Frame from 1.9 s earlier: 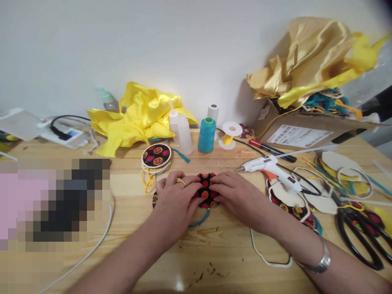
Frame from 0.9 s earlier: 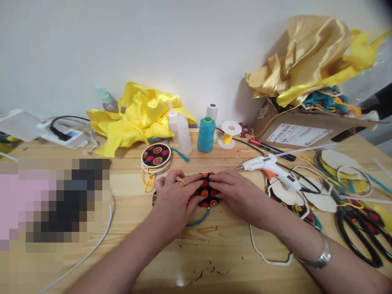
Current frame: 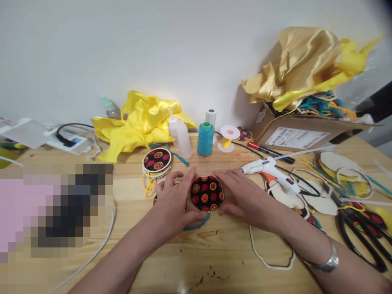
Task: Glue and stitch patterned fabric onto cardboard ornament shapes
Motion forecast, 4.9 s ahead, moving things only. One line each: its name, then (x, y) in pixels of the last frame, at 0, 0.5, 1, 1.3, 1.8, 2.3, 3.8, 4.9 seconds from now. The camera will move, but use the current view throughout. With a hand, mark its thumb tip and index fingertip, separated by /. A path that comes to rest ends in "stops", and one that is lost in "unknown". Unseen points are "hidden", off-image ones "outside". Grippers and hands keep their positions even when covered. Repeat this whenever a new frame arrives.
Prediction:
black patterned fabric ornament with teal tassel: (206, 194) (207, 194) (213, 195) (215, 194) (211, 207) (212, 205) (212, 197) (212, 198)
left hand: (201, 209)/(198, 169) (204, 205)/(199, 168) (206, 205)/(208, 170) (208, 214)/(205, 168) (207, 194)/(209, 195) (201, 186)/(209, 192) (204, 187)/(202, 203) (206, 188)/(207, 200)
right hand: (222, 207)/(212, 175) (221, 206)/(211, 176) (224, 186)/(218, 178) (225, 184)/(221, 186) (222, 194)/(219, 199) (222, 192)/(220, 197) (219, 191)/(227, 200) (216, 193)/(222, 203)

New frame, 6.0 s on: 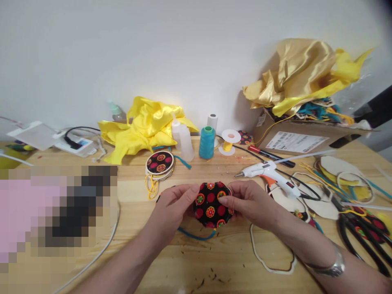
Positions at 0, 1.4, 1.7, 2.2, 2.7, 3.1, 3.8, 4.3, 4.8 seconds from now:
black patterned fabric ornament with teal tassel: (213, 205) (216, 229) (217, 230) (220, 213) (223, 220) (223, 222) (226, 218) stops
left hand: (203, 187)/(210, 193) (212, 203)/(214, 215) (214, 201)/(215, 214) (214, 202)/(213, 213) (217, 209)/(214, 221) (217, 209)/(218, 219) (213, 209)/(217, 215) (214, 209)/(216, 213) (216, 212)/(221, 216)
right hand: (218, 198)/(227, 207) (216, 203)/(218, 210) (217, 202)/(222, 211) (221, 190)/(226, 199) (214, 208)/(212, 205) (215, 205)/(218, 211) (216, 201)/(220, 207) (218, 199)/(219, 204) (221, 202)/(219, 205)

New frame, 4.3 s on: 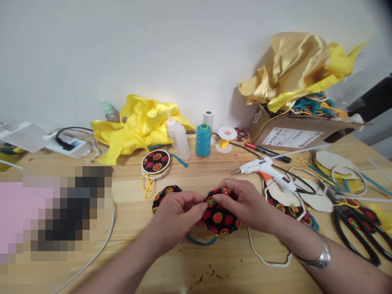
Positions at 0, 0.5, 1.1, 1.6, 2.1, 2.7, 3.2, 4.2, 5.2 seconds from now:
black patterned fabric ornament with teal tassel: (222, 212) (224, 213) (226, 210) (225, 210) (226, 212) (226, 210) (226, 215) (216, 221) (198, 188)
left hand: (210, 206)/(213, 210) (212, 209)/(217, 213) (209, 202)/(211, 195) (209, 206)/(214, 203) (208, 204)/(213, 209) (206, 194)/(207, 191) (216, 205)/(213, 211) (214, 213)/(218, 199) (198, 188)/(200, 183)
right hand: (215, 196)/(216, 201) (217, 199)/(215, 202) (218, 193)/(217, 199) (217, 194)/(216, 200) (216, 197)/(216, 202) (217, 196)/(218, 201) (215, 200)/(215, 205) (219, 206)/(222, 214) (353, 221)/(346, 225)

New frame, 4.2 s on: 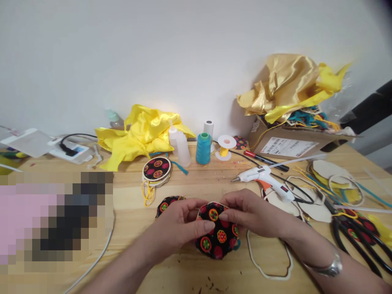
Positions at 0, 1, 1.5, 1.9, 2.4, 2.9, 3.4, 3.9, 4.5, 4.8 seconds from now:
black patterned fabric ornament with teal tassel: (216, 231) (198, 196) (199, 203) (199, 202) (194, 200) (194, 200) (195, 200) (198, 203) stops
large black scissors: (345, 227) (343, 225) (311, 212) (282, 200) (238, 183) (238, 187) (239, 186) (237, 187) (237, 187) (248, 176)
left hand: (215, 222)/(219, 208) (199, 197)/(201, 191) (202, 200)/(204, 195) (200, 199)/(204, 194) (197, 197)/(198, 195) (198, 196)/(198, 195) (197, 197)/(198, 194) (200, 201)/(203, 200) stops
right hand: (219, 216)/(223, 223) (354, 232)/(347, 237) unknown

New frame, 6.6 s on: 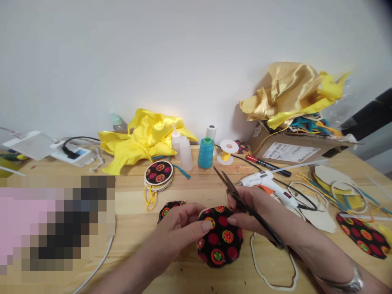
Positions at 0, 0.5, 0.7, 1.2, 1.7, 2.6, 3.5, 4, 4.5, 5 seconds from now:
black patterned fabric ornament with teal tassel: (219, 236) (226, 263) (225, 259) (188, 192) (186, 192) (186, 192) (187, 192) (187, 193) (190, 195) (190, 195)
large black scissors: (245, 205) (242, 221) (240, 218) (245, 195) (237, 201) stops
left hand: (215, 225)/(218, 214) (225, 273)/(242, 258) (223, 268)/(240, 257) (193, 198)/(190, 179) (193, 197)/(189, 178) (192, 196)/(187, 179) (192, 196)/(187, 178) (193, 197)/(188, 178) (196, 199)/(192, 181) (196, 199)/(192, 181)
right hand: (230, 221)/(236, 214) (238, 238)/(236, 234) (231, 235)/(233, 226) (231, 211)/(244, 197) (229, 205)/(240, 199) (233, 206)/(245, 202) (233, 204)/(246, 202) (232, 209)/(244, 200) (231, 209)/(244, 203) (230, 209)/(243, 203)

